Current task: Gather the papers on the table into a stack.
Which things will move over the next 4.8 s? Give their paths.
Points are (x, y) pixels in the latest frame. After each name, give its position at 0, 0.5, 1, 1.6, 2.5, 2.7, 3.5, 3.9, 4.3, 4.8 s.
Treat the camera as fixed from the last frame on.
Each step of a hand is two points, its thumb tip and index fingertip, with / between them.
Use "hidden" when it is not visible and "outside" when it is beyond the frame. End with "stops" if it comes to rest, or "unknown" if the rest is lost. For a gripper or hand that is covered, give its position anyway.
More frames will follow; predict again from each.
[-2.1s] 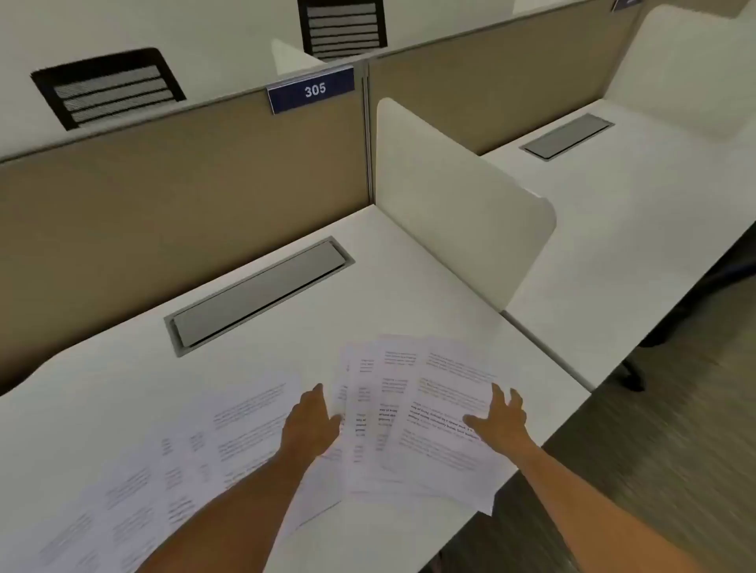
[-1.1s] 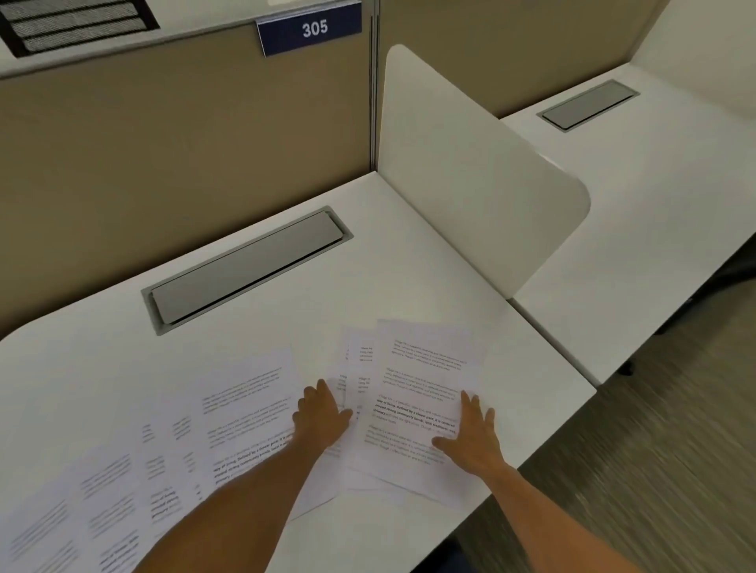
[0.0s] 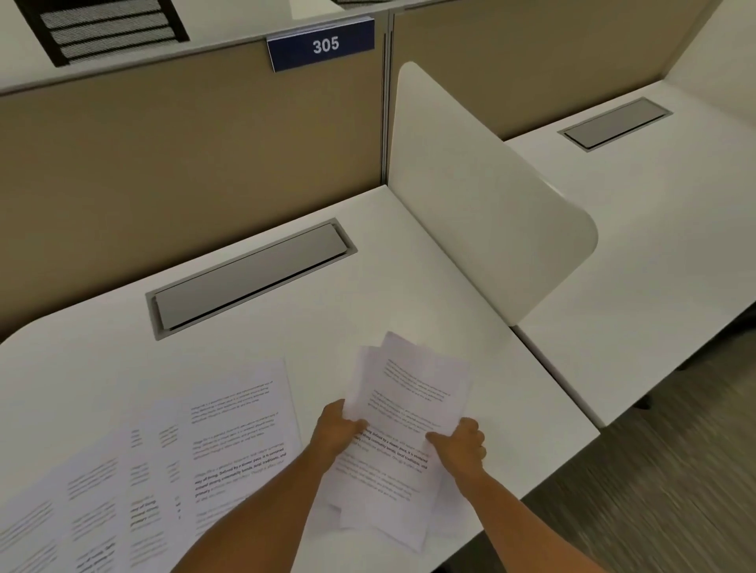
stack of printed white papers: (399, 439) (388, 404) (290, 436) (230, 478) (230, 478) (232, 478) (212, 485) (182, 518) (168, 535) (170, 504)
left hand: (368, 423)/(364, 411) (346, 410)/(348, 389) (242, 434)/(233, 413) (187, 483)/(180, 468) (182, 478)/(155, 488) (188, 479)/(150, 488) (151, 500)/(147, 474) (118, 532)/(100, 517) (111, 545)/(85, 531) (121, 525)/(112, 513)
right hand: (425, 434)/(461, 424) (429, 406)/(430, 393) (328, 421)/(327, 402) (257, 453)/(251, 447) (254, 443)/(292, 410) (255, 450)/(287, 429) (256, 462)/(265, 435) (220, 482)/(226, 461) (197, 499)/(195, 468) (203, 480)/(191, 459)

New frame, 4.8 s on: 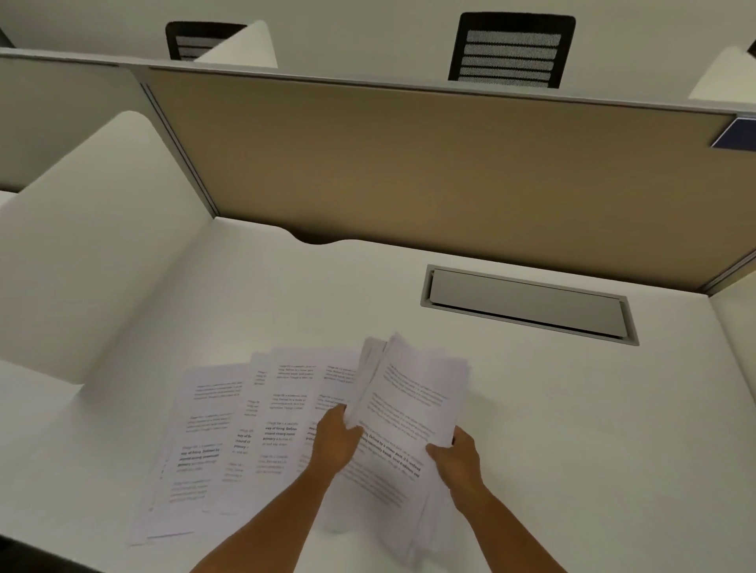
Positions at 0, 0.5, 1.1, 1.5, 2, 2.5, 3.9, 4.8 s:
stack of printed white papers: (397, 447) (396, 450) (400, 448) (374, 449) (340, 451) (333, 446) (330, 444) (316, 497)
left hand: (361, 431)/(355, 416) (361, 429)/(346, 417) (375, 435)/(358, 401) (341, 437)/(340, 414) (306, 432)/(310, 430) (303, 427)/(279, 417) (296, 441)/(296, 419) (276, 499)/(246, 479)
right hand: (426, 450)/(429, 428) (424, 454)/(446, 434) (424, 449)/(444, 428) (409, 446)/(413, 428) (373, 443)/(364, 436) (363, 430)/(369, 420) (361, 447)/(367, 431) (351, 501)/(356, 475)

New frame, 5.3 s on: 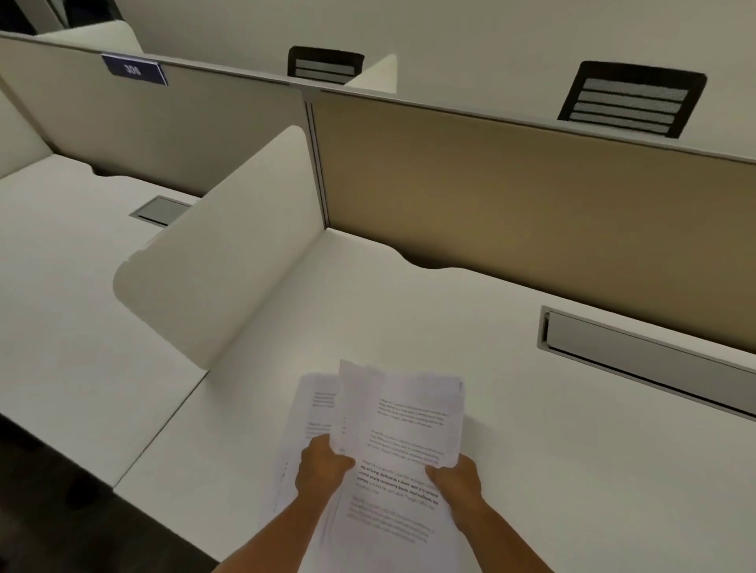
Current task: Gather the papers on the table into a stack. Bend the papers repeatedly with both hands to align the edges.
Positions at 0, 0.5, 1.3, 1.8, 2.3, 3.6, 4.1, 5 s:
stack of printed white papers: (392, 473) (379, 468) (330, 468) (321, 466) (407, 427) (515, 516) (527, 501) (535, 515)
left hand: (357, 464)/(344, 451) (348, 459)/(341, 441) (304, 455)/(281, 444) (295, 451)/(276, 432) (364, 437)/(357, 408) (485, 504)/(467, 464) (487, 499)/(476, 470) (506, 480)/(493, 460)
right hand: (425, 471)/(426, 460) (416, 471)/(425, 450) (363, 463)/(386, 442) (343, 459)/(361, 445) (442, 450)/(452, 427) (576, 533)/(564, 497) (570, 525)/(574, 495) (582, 513)/(586, 492)

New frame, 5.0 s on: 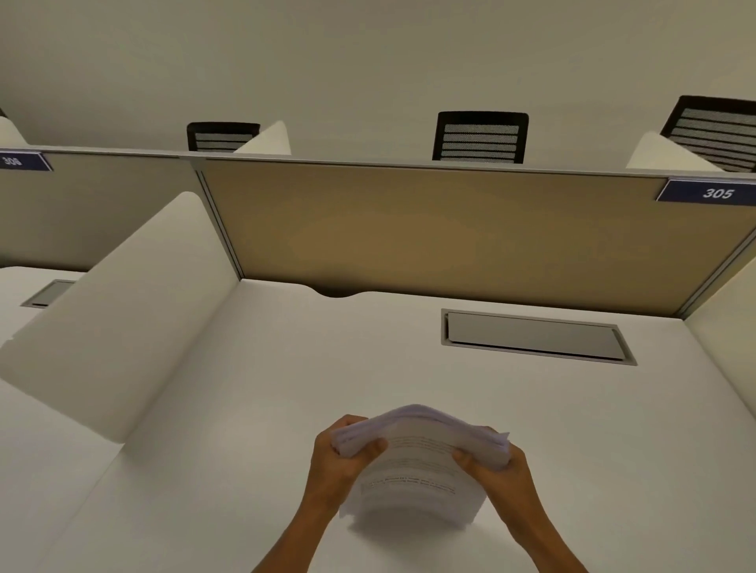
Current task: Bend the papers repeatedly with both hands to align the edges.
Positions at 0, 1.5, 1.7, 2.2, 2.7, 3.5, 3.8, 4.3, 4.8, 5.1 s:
stack of printed white papers: (417, 464) (425, 449) (429, 461) (433, 478) (432, 452) (431, 452) (432, 448) (429, 446) (430, 451) (429, 454)
left hand: (385, 439)/(380, 431) (360, 433)/(355, 415) (359, 431)/(359, 409) (382, 456)/(384, 450) (376, 437)/(372, 430) (379, 453)/(375, 434) (380, 452)/(379, 434) (372, 437)/(377, 423) (376, 454)/(377, 437) (376, 456)/(377, 441)
right hand: (453, 452)/(455, 435) (468, 443)/(458, 439) (467, 432)/(453, 435) (494, 469)/(503, 475) (495, 466)/(489, 459) (487, 466)/(489, 448) (491, 457)/(490, 441) (489, 456)/(488, 442) (485, 463)/(484, 447) (484, 465)/(484, 448)

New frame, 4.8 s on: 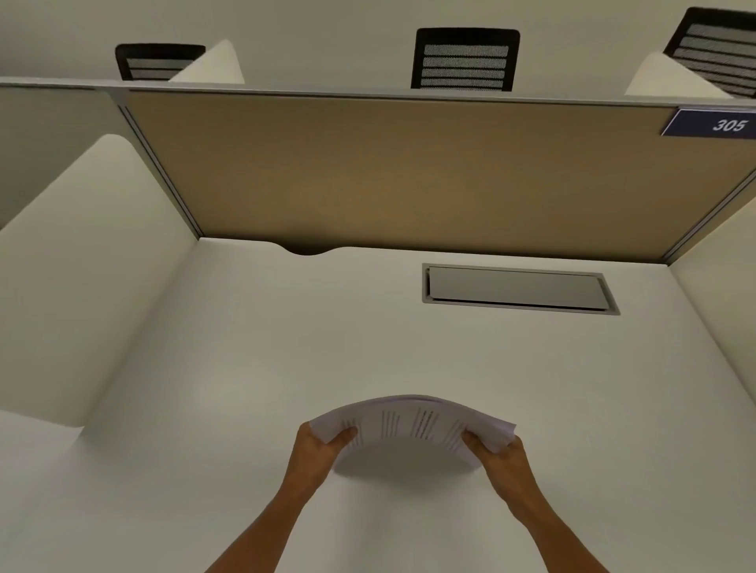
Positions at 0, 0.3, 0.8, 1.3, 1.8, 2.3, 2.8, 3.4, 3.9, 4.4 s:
stack of printed white papers: (410, 425) (409, 428) (409, 426) (411, 431) (408, 433) (418, 412) (426, 413) (413, 398) (405, 395) (405, 400)
left hand: (353, 430)/(354, 415) (353, 432)/(353, 419) (351, 425)/(348, 413) (351, 435)/(360, 423) (350, 439)/(349, 422) (369, 400)/(326, 339) (409, 382)/(410, 382) (375, 377)/(380, 376) (374, 387)/(377, 376) (377, 398)/(378, 380)
right hand: (468, 433)/(467, 418) (467, 435)/(467, 419) (476, 425)/(471, 413) (474, 441)/(469, 434) (472, 440)/(465, 437) (471, 390)/(460, 395) (450, 378)/(442, 373) (453, 398)/(446, 381) (442, 389)/(433, 384) (441, 397)/(432, 386)

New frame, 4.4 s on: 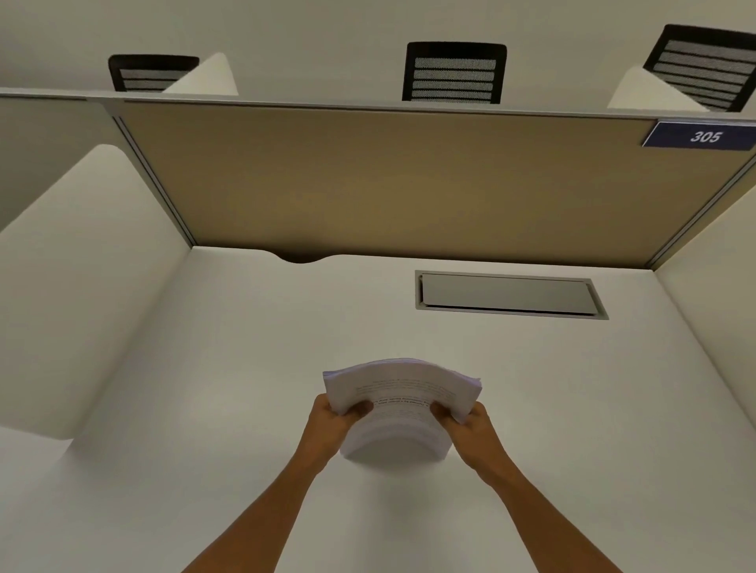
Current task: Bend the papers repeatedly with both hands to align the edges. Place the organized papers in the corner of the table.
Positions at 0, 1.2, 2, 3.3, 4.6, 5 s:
stack of printed white papers: (399, 405) (418, 424) (396, 409) (389, 412) (380, 440) (381, 463)
left hand: (372, 404)/(373, 386) (387, 397)/(396, 367) (339, 397)/(346, 393) (331, 414)/(333, 400) (320, 442)/(312, 423) (331, 438)/(334, 419)
right hand: (435, 402)/(426, 391) (435, 400)/(424, 396) (469, 416)/(469, 409) (453, 415)/(449, 404) (444, 417)/(440, 418) (440, 418)/(435, 413)

